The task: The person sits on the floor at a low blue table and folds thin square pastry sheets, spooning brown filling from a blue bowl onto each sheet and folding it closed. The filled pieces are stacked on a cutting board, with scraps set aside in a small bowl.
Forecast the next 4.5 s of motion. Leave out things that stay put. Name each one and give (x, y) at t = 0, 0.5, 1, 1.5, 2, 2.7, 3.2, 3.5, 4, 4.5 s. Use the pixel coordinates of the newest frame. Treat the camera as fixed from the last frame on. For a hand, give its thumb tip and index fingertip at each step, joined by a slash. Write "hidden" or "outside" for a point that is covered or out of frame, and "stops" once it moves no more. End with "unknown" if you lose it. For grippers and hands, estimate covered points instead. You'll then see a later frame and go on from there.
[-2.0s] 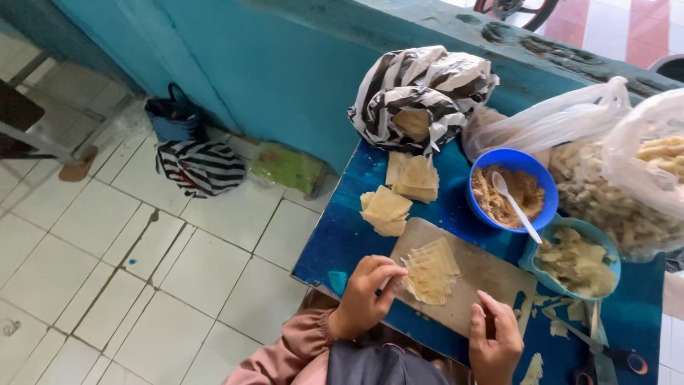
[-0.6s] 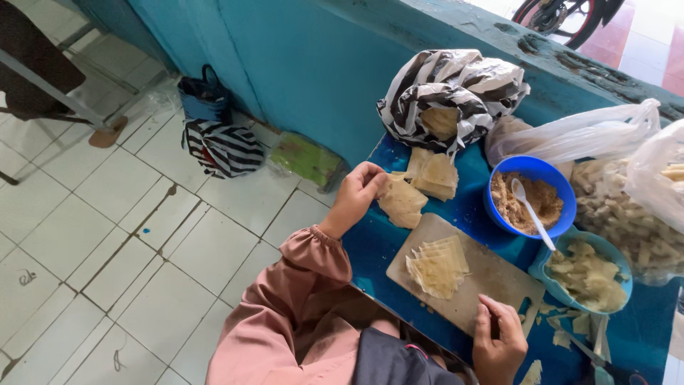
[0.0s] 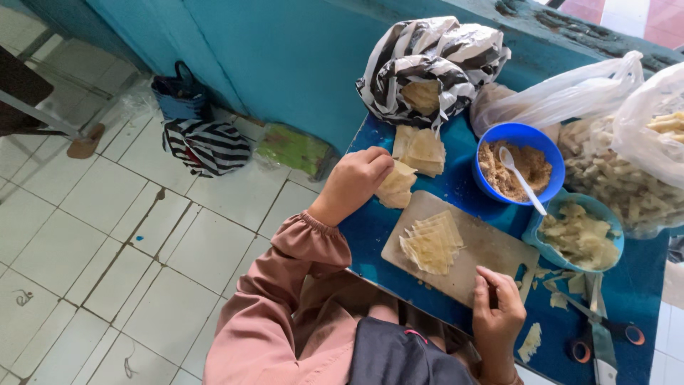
thin torn pastry sheet: hidden (396, 175) (409, 170) (482, 205) (523, 279) (531, 288) (531, 288) (531, 288) (564, 298) (564, 310)
thin ragged pastry sheet: hidden hidden hidden (378, 169) (368, 160) (365, 192) (343, 249) (526, 322) (560, 337) (560, 337)
left hand: (392, 168)/(390, 165) (389, 180)/(391, 174) (384, 189)/(386, 182) (369, 170)/(374, 161) (366, 165)/(366, 151) (366, 199)/(368, 190) (377, 181)/(382, 181) (381, 210)/(389, 189) (388, 194)/(393, 188) (382, 187)/(379, 180)
right hand: (479, 278)/(480, 269) (396, 184)/(396, 165) (431, 160)/(425, 159) (493, 218)/(494, 209) (517, 304)/(530, 275) (372, 200)/(372, 183) (360, 247)/(354, 237) (554, 331)/(547, 304) (581, 301)/(579, 294) (506, 249)/(509, 238)

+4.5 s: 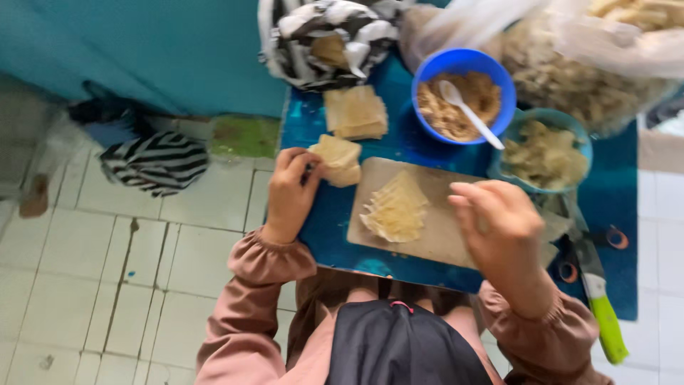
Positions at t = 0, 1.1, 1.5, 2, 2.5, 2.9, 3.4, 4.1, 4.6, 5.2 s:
pale yellow pastry sheet: hidden (323, 147) (354, 118) (478, 208) (489, 268) (478, 287) (441, 289) (436, 284) (489, 284) (486, 245)
thin torn pastry sheet: hidden hidden hidden hidden hidden hidden (597, 316) (544, 275) stops
left hand: (321, 166)/(315, 160) (316, 175)/(321, 162) (318, 177)/(323, 168) (330, 200)/(332, 192) (483, 281)/(482, 273) (469, 296)/(471, 293) (414, 271)/(420, 272) (425, 285)/(423, 276) (476, 292)/(483, 287) (463, 246)/(473, 226)
right hand: (460, 202)/(460, 190) (331, 129)/(320, 123) (371, 86)/(361, 82) (502, 198)/(494, 187) (483, 286)/(493, 274) (485, 288)/(484, 288) (624, 315)/(604, 314) (485, 339)/(485, 328) (491, 323)/(492, 315) (580, 299)/(579, 275)

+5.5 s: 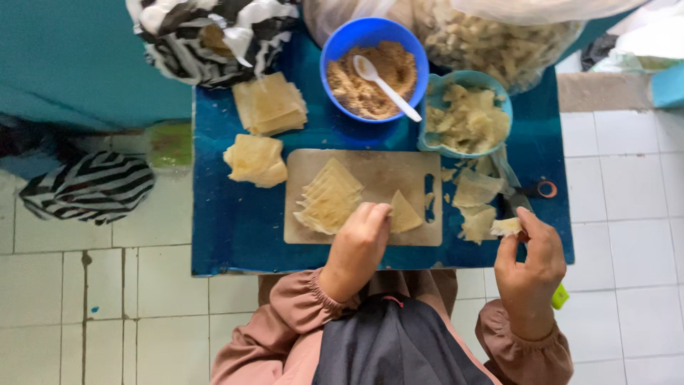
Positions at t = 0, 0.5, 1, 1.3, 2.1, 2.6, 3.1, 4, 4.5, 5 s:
pale yellow pastry sheet: (404, 214) (348, 231) (312, 219) stops
left hand: (387, 220)/(389, 206) (329, 237)/(326, 225) (296, 221)/(291, 207) (300, 224)/(297, 215) (283, 225)/(276, 215) (279, 226)/(272, 213) (288, 219)/(283, 200) (298, 217)/(291, 185) stops
right hand: (515, 228)/(520, 208) (363, 239)/(358, 212) (322, 219)/(324, 200) (434, 175)/(446, 155) (413, 145)/(425, 129) (414, 146)/(428, 138) (349, 215)/(304, 205) (357, 182)/(312, 174) (357, 162)/(332, 140) (366, 158)/(341, 141)

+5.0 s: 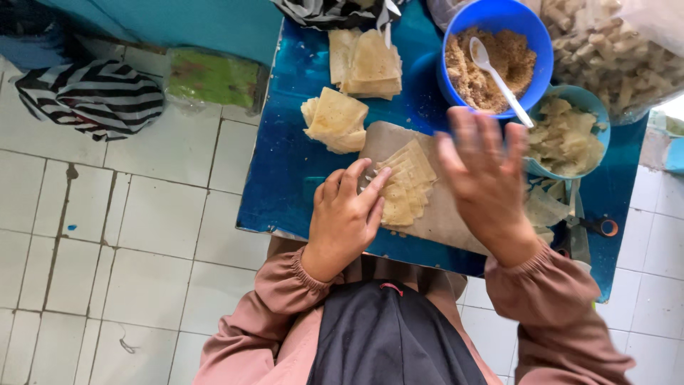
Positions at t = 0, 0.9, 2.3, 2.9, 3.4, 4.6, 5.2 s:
white plastic spoon: (499, 80) (499, 80) (499, 80) (499, 80) (515, 77) (514, 238) (488, 243)
pale yellow pastry sheet: (400, 203) (400, 203) (418, 213) (486, 228) (475, 227) (486, 226) (488, 228)
left hand: (380, 200)/(388, 169) (384, 204)/(392, 172) (390, 187)/(383, 180) (407, 199)/(404, 191) (443, 220)/(445, 218) (454, 228)/(459, 216) (460, 230)/(471, 216)
right hand: (468, 158)/(446, 134) (556, 205)/(543, 178) (443, 245)/(419, 220) (546, 218)/(560, 206) (548, 94)/(549, 85) (564, 251)/(537, 237) (517, 279)/(519, 264)

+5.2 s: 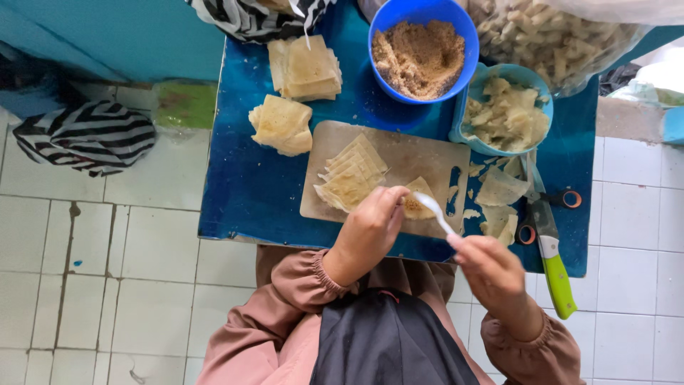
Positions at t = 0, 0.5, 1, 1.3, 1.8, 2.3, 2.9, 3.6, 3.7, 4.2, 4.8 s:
white plastic spoon: (442, 221) (440, 45) (428, 58) stops
pale yellow pastry sheet: (418, 200) (425, 203) (415, 191) (415, 189) (416, 187) (422, 191) (420, 189) (417, 196) (415, 196) (420, 199) (597, 15)
left hand: (399, 207)/(405, 191) (406, 212)/(410, 196) (399, 211)/(403, 200) (398, 211)/(403, 198) (396, 212)/(410, 195) (406, 219)/(410, 209) (408, 203)/(402, 196) (410, 215)/(412, 205) (399, 209)/(405, 203) (397, 212)/(408, 180) (317, 181)/(312, 151)
right hand: (461, 249)/(459, 233) (473, 41)/(470, 34) (425, 209)/(439, 209) (436, 202)/(443, 189) (425, 211)/(423, 197) (424, 208)/(432, 206) (424, 205)/(427, 197) (417, 220)/(419, 208) (420, 219)/(421, 204) (427, 222)/(422, 197) (599, 64)/(618, 33)

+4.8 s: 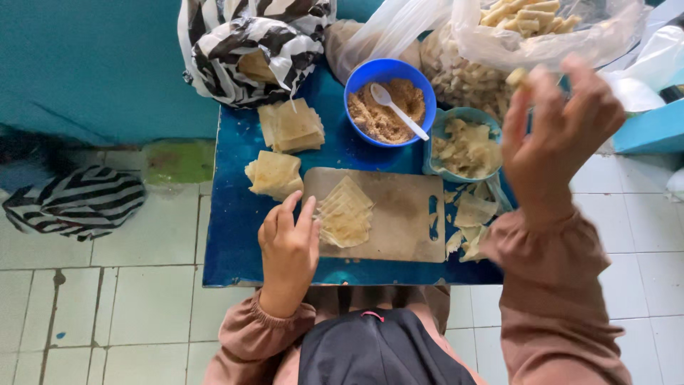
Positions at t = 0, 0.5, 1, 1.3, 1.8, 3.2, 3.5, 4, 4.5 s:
white plastic spoon: (398, 110) (398, 110) (398, 110) (398, 110) (400, 115) (446, 238) (427, 253) (453, 213) (416, 99)
pale yellow pastry sheet: (344, 227) (346, 224) (376, 233) (398, 235) (406, 235) (398, 237) stops
left hand: (317, 223)/(311, 197) (326, 208)/(321, 205) (326, 210)/(324, 207) (360, 239)/(357, 224) (388, 247)/(385, 238) (380, 246)/(380, 230) (379, 244)/(379, 227) (394, 246)/(386, 230) (391, 246)/(387, 243)
right hand: (527, 111)/(534, 90) (376, 246)/(364, 234) (414, 251)/(402, 235) (445, 263)/(426, 241) (415, 137)/(428, 127) (476, 235)/(460, 230) (451, 272)/(446, 259) (483, 219)/(468, 213) (425, 116)/(435, 107)

